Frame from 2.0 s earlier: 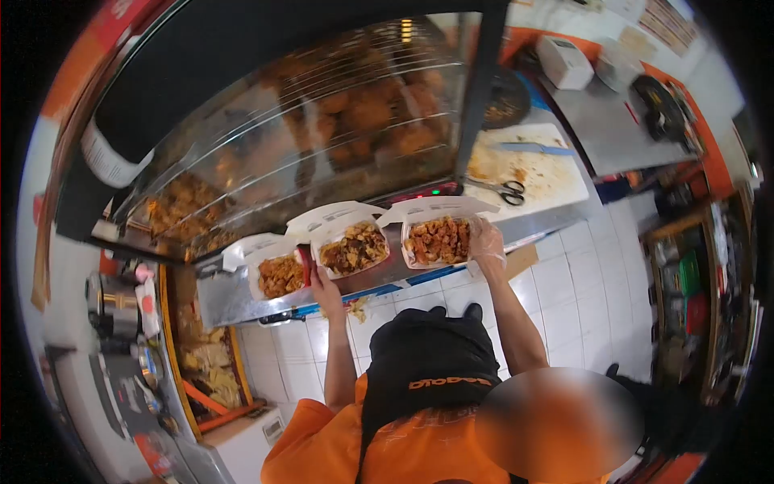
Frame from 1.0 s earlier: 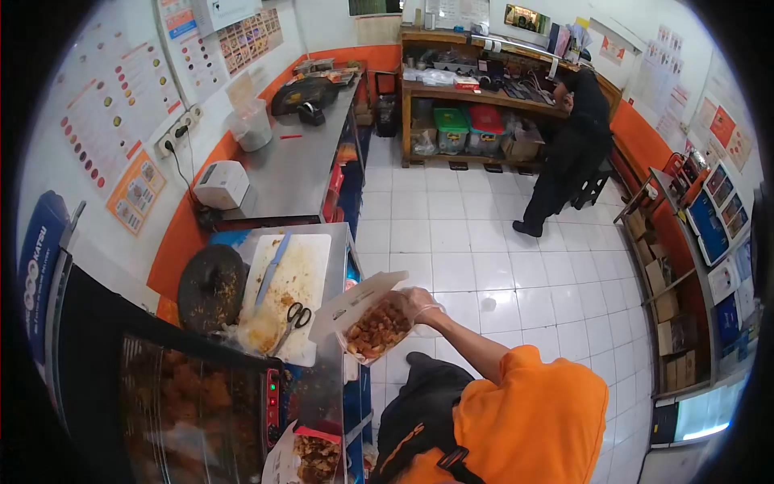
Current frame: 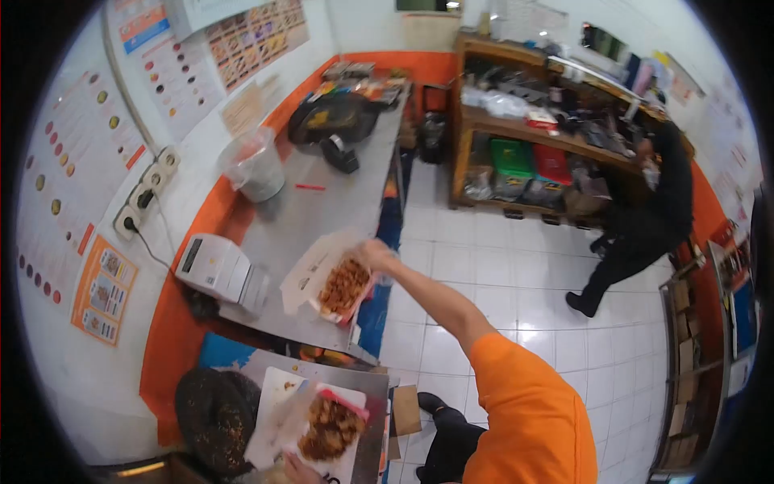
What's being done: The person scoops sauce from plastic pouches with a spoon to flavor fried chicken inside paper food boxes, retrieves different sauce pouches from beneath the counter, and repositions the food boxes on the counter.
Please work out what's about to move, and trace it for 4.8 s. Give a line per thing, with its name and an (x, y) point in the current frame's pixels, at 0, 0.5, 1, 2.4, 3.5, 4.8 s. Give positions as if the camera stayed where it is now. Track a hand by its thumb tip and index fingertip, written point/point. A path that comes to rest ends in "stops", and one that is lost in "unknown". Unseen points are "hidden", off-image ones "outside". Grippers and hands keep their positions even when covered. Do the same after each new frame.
paper box of reddish fried chicken: (340, 284) (322, 227) stops
paper box of dark-sauced fried chicken: (325, 426) (304, 297) (306, 277) stops
paper box of golden fried chicken: outside outside outside outside (285, 338) (288, 331)
clear plastic glove: (376, 257) (370, 222) (494, 389) (532, 457) (560, 404) hidden
left hand: (289, 451)/(287, 446) (285, 326)/(292, 327) outside unknown
right hand: (353, 256)/(356, 255) (354, 212)/(356, 211) (476, 379)/(476, 387) (517, 453)/(515, 455) (548, 393)/(546, 397) outside

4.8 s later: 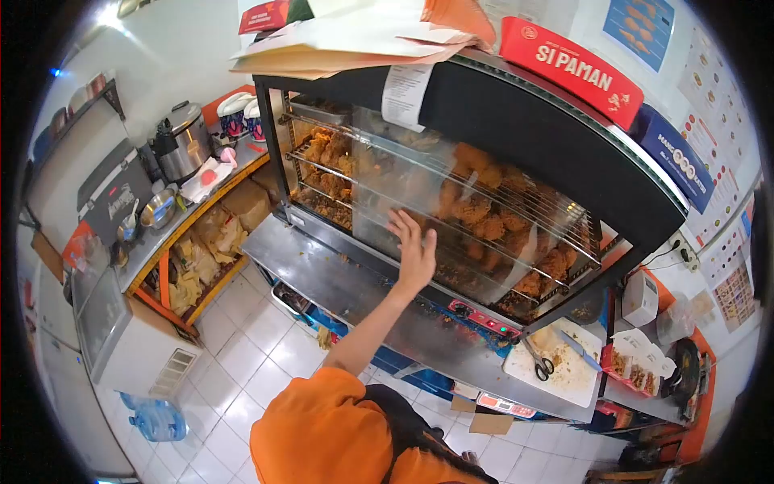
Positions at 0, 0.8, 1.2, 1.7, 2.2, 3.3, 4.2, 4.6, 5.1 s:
white paper receipt: (405, 96) (405, 96) (547, 350) (579, 479) (629, 459) (668, 399) hidden hidden hidden
clear plastic glove: hidden (447, 479) outside outside (611, 477) (656, 405) (685, 449) (683, 453) (677, 442)
left hand: (433, 232)/(402, 211) (314, 160)/(310, 153) unknown
right hand: (475, 442)/(470, 443) (457, 467)/(451, 465) unknown

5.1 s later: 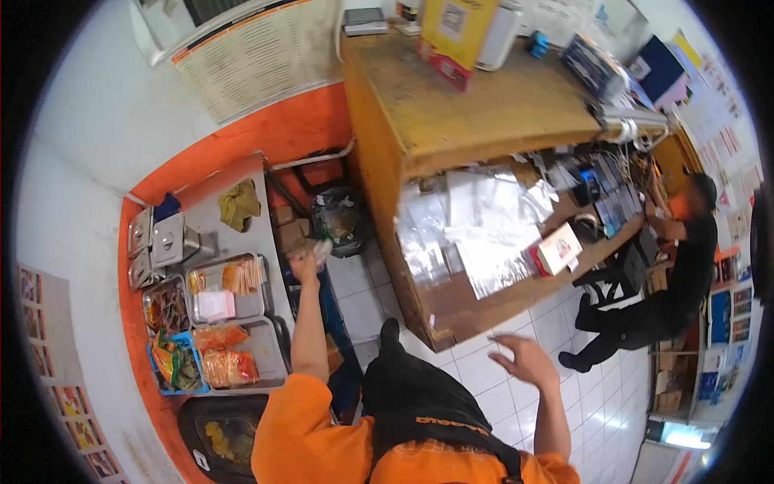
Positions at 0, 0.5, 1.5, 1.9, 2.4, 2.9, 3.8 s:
left hand: (312, 250)/(307, 253) (378, 300)/(367, 293) outside outside outside outside outside
right hand: (494, 358)/(495, 339) (552, 363)/(549, 357) outside outside outside outside outside

